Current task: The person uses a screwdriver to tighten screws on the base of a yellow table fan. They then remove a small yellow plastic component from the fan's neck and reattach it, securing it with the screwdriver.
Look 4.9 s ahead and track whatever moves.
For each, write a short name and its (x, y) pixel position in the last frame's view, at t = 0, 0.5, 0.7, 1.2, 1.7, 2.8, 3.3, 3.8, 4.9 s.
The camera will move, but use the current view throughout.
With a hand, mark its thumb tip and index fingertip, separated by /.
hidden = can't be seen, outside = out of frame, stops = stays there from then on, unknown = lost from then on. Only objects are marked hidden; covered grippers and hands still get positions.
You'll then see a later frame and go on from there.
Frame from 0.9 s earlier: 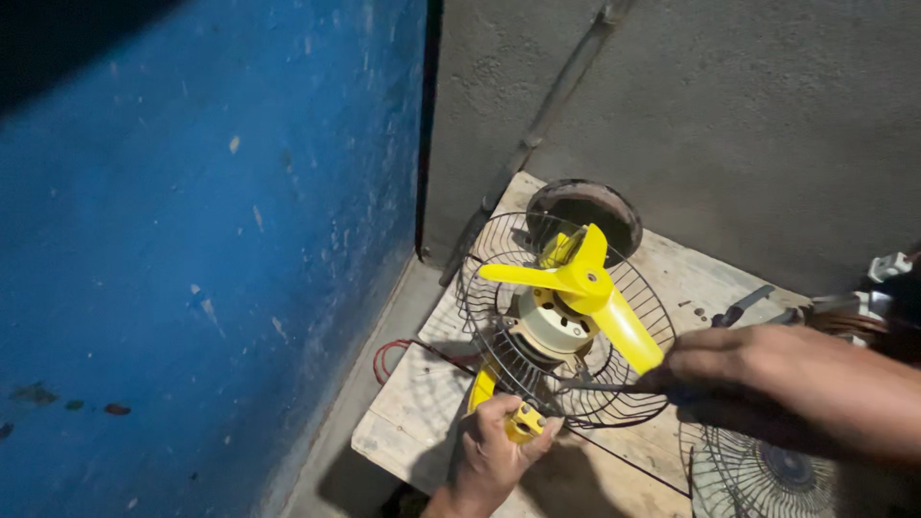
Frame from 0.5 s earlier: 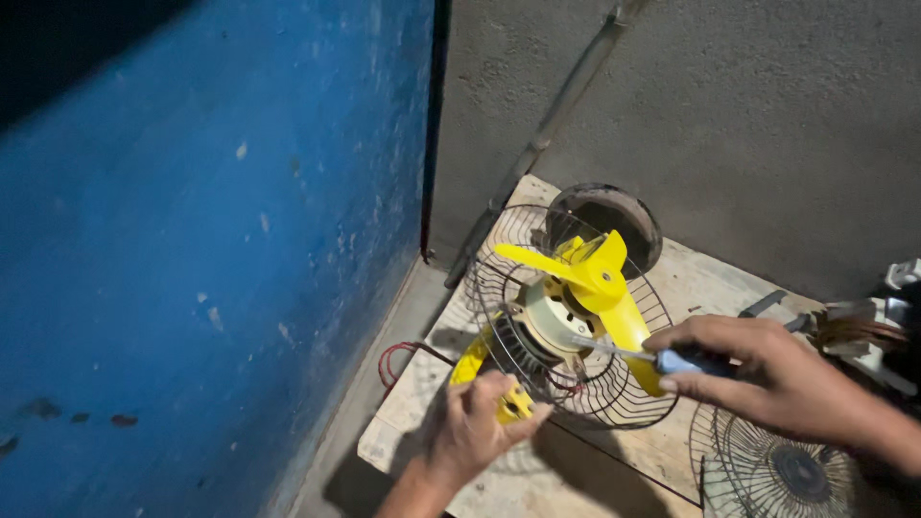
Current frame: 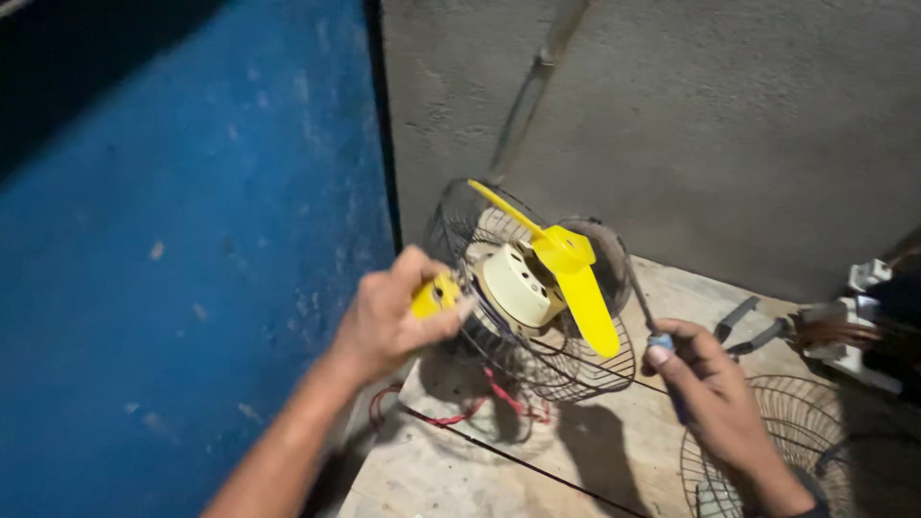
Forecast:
yellow-bladed table fan: (515, 292) (554, 342) (546, 347) (538, 355) (541, 349) (562, 359) (571, 364) stops
blue-handled screwdriver: (659, 341) (677, 367) (685, 347) (656, 308) (655, 295) (721, 297) (732, 319) (728, 336) (754, 321)
left hand: (467, 313)/(437, 283) (526, 286)/(500, 239) (513, 285)/(491, 239) (515, 313)/(518, 244) (527, 309)/(518, 240) (579, 323)/(559, 247) (605, 335)/(582, 255) (611, 336)/(589, 260) (616, 341)/(585, 259)
right hand: (654, 356)/(648, 328) (680, 396)/(668, 355) (697, 370)/(675, 313) (677, 352)/(676, 296) (677, 342)/(674, 287) (775, 356)/(759, 283) (774, 338)/(776, 306) (757, 360)/(746, 366) (783, 371)/(778, 329)

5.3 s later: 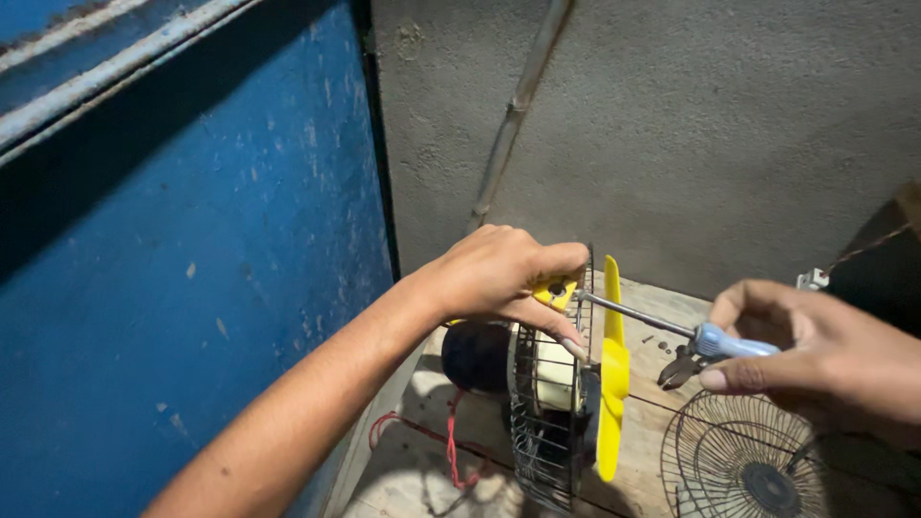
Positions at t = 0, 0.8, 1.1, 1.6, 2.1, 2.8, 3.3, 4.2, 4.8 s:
blue-handled screwdriver: (691, 334) (700, 335) (686, 366) (699, 345) (685, 350) (691, 354) (684, 365) (690, 342) (675, 346)
left hand: (578, 341)/(555, 277) (585, 356)/(556, 285) (593, 360)/(566, 290) (586, 365)/(558, 294) (584, 366)/(549, 287) (586, 374)/(548, 290) (589, 370)/(548, 288) (589, 363)/(554, 280) (588, 351)/(571, 275)
right hand: (713, 359)/(724, 340) (729, 376)/(737, 339) (703, 368)/(713, 389) (726, 386)/(756, 351) (708, 393)/(723, 365) (713, 398)/(727, 350) (703, 390)/(708, 395) (716, 367)/(732, 362) (714, 346)/(702, 393)

